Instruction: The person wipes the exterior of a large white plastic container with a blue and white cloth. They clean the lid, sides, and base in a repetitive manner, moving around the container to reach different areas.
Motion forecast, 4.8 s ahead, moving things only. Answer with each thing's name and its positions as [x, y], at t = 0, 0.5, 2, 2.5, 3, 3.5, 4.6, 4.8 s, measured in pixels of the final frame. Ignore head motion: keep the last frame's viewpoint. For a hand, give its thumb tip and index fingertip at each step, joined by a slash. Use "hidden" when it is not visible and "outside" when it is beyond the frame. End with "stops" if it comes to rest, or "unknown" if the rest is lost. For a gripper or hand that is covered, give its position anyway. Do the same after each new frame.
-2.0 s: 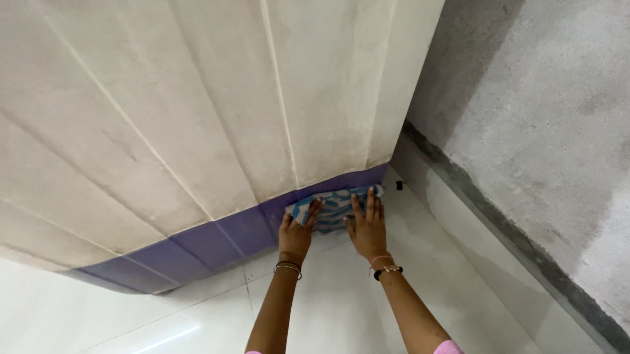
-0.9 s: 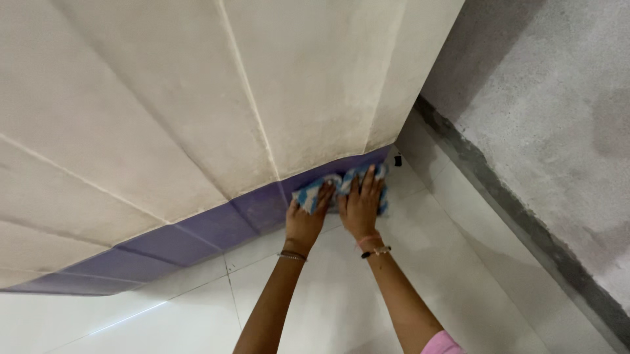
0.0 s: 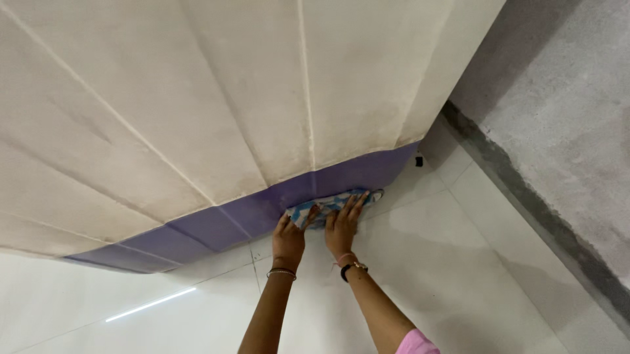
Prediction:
blue and white striped cloth: [329, 207] [299, 199] [186, 233] [140, 249] [119, 254] [172, 253] [246, 249] [207, 267]
left hand: [298, 228]/[316, 205] [270, 222]/[283, 197] [183, 247]/[167, 228] [101, 263]/[80, 257] [81, 261]/[57, 255] [158, 253]/[140, 259] [229, 254]/[230, 247] [183, 269]/[193, 268]
right hand: [332, 209]/[354, 193] [305, 198]/[324, 173] [210, 242]/[193, 220] [173, 249]/[136, 243] [176, 262]/[145, 248] [213, 247]/[209, 242] [263, 244]/[262, 239] [227, 247]/[223, 244]

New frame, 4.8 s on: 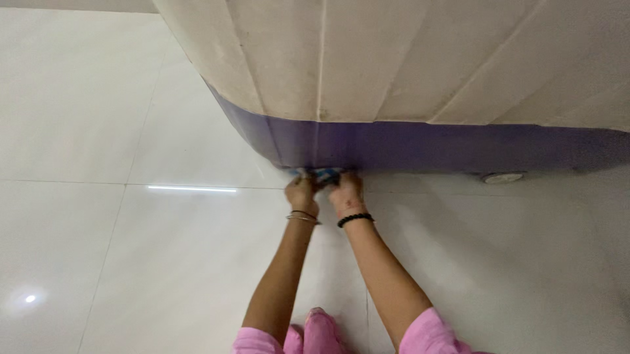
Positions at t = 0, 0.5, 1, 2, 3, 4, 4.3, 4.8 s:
blue and white striped cloth: [323, 177] [315, 168] [376, 172] [459, 172] [403, 158] [345, 163] [408, 162] [268, 146]
left hand: [303, 170]/[311, 173] [304, 163]/[303, 154] [357, 167]/[364, 166] [446, 168]/[454, 164] [399, 159]/[405, 159] [335, 163]/[321, 159] [399, 164]/[380, 163] [259, 144]/[253, 147]
right hand: [346, 165]/[341, 161] [330, 163]/[329, 156] [395, 158]/[392, 151] [483, 168]/[479, 160] [413, 162]/[429, 158] [359, 169]/[358, 162] [425, 169]/[438, 164] [285, 169]/[287, 155]

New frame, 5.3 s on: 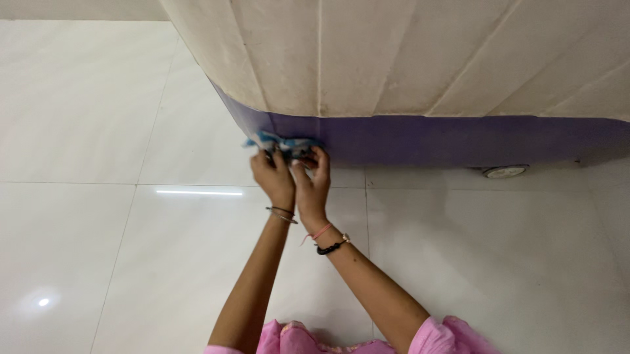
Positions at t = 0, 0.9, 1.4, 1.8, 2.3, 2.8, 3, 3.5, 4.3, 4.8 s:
blue and white striped cloth: [286, 147] [282, 150] [352, 129] [386, 165] [463, 131] [474, 160] [542, 139] [517, 154] [500, 148] [496, 108]
left hand: [275, 149]/[272, 151] [270, 154]/[263, 156] [339, 137]/[328, 135] [381, 163]/[366, 161] [445, 145]/[426, 134] [466, 158]/[455, 149] [530, 144]/[517, 136] [513, 156]/[501, 150] [474, 170]/[490, 144] [423, 129]/[433, 108]
right hand: [296, 162]/[309, 148] [279, 169]/[291, 145] [357, 139]/[375, 121] [402, 170]/[411, 163] [468, 141]/[487, 125] [482, 166]/[493, 155] [555, 144]/[580, 132] [523, 156]/[547, 152] [452, 154]/[494, 149] [468, 119]/[516, 104]

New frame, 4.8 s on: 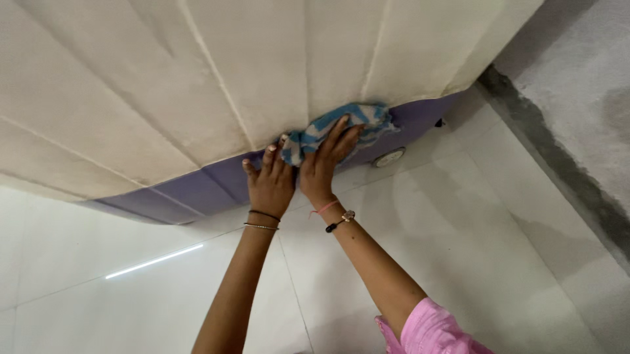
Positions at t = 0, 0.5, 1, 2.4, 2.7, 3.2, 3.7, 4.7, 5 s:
blue and white striped cloth: [333, 131] [305, 185] [259, 189] [150, 206] [181, 208] [103, 160] [175, 116] [392, 69] [438, 61]
left hand: [291, 163]/[290, 143] [281, 208]/[270, 188] [241, 211]/[225, 194] [142, 192]/[125, 198] [148, 198]/[142, 205] [98, 169]/[58, 171] [178, 140]/[147, 135] [363, 99]/[363, 67] [399, 93]/[405, 59]
right hand: [316, 147]/[346, 123] [290, 198]/[320, 177] [256, 203]/[246, 188] [218, 214]/[211, 199] [232, 217]/[218, 196] [123, 177]/[89, 158] [206, 127]/[203, 95] [400, 77]/[440, 52] [443, 67]/[489, 44]

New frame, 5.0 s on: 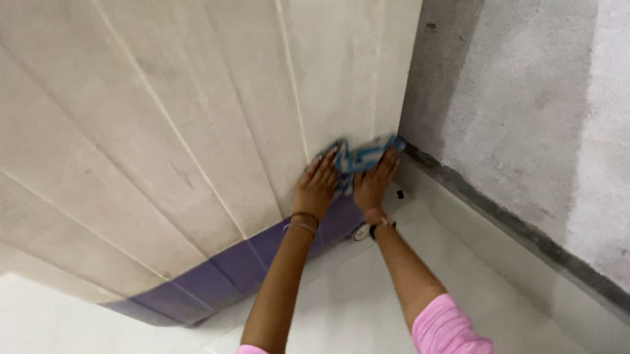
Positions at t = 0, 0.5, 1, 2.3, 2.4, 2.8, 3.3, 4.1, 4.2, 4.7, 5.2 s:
blue and white striped cloth: [356, 162] [343, 144] [229, 155] [66, 227] [84, 242] [35, 201] [138, 238] [213, 210] [208, 192] [289, 195] [301, 172]
left hand: [336, 186]/[334, 164] [330, 167]/[319, 141] [230, 189]/[204, 176] [56, 246]/[13, 230] [83, 254]/[40, 246] [34, 206]/outside [155, 244]/[102, 234] [214, 227]/[194, 206] [213, 211]/[189, 188] [285, 215]/[279, 189] [298, 187]/[291, 161]
right hand: [361, 165]/[383, 148] [357, 148]/[374, 130] [239, 156]/[248, 124] [95, 251]/[67, 227] [113, 264]/[89, 243] [90, 214]/[65, 188] [182, 230]/[153, 218] [232, 214]/[224, 194] [226, 196]/[219, 172] [307, 200]/[315, 182] [316, 176]/[324, 154]

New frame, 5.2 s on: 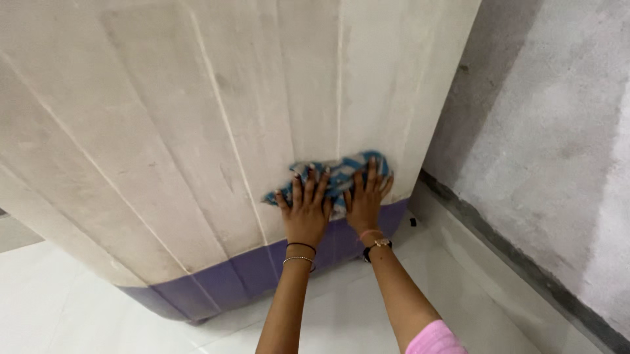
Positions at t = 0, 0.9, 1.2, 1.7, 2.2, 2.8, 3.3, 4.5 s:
blue and white striped cloth: [333, 182] [391, 140] [388, 147] [329, 144] [262, 157] [187, 158] [142, 199] [78, 188]
left hand: [329, 196]/[325, 170] [385, 168]/[388, 134] [380, 173]/[381, 144] [323, 166]/[315, 140] [266, 183]/[245, 158] [206, 195]/[185, 169] [139, 216]/[98, 200] [91, 197]/[18, 191]
right hand: [345, 186]/[355, 167] [400, 149]/[421, 127] [397, 155]/[413, 134] [340, 161]/[356, 132] [287, 174]/[284, 146] [188, 176]/[174, 148] [159, 218]/[139, 193] [96, 222]/[47, 193]

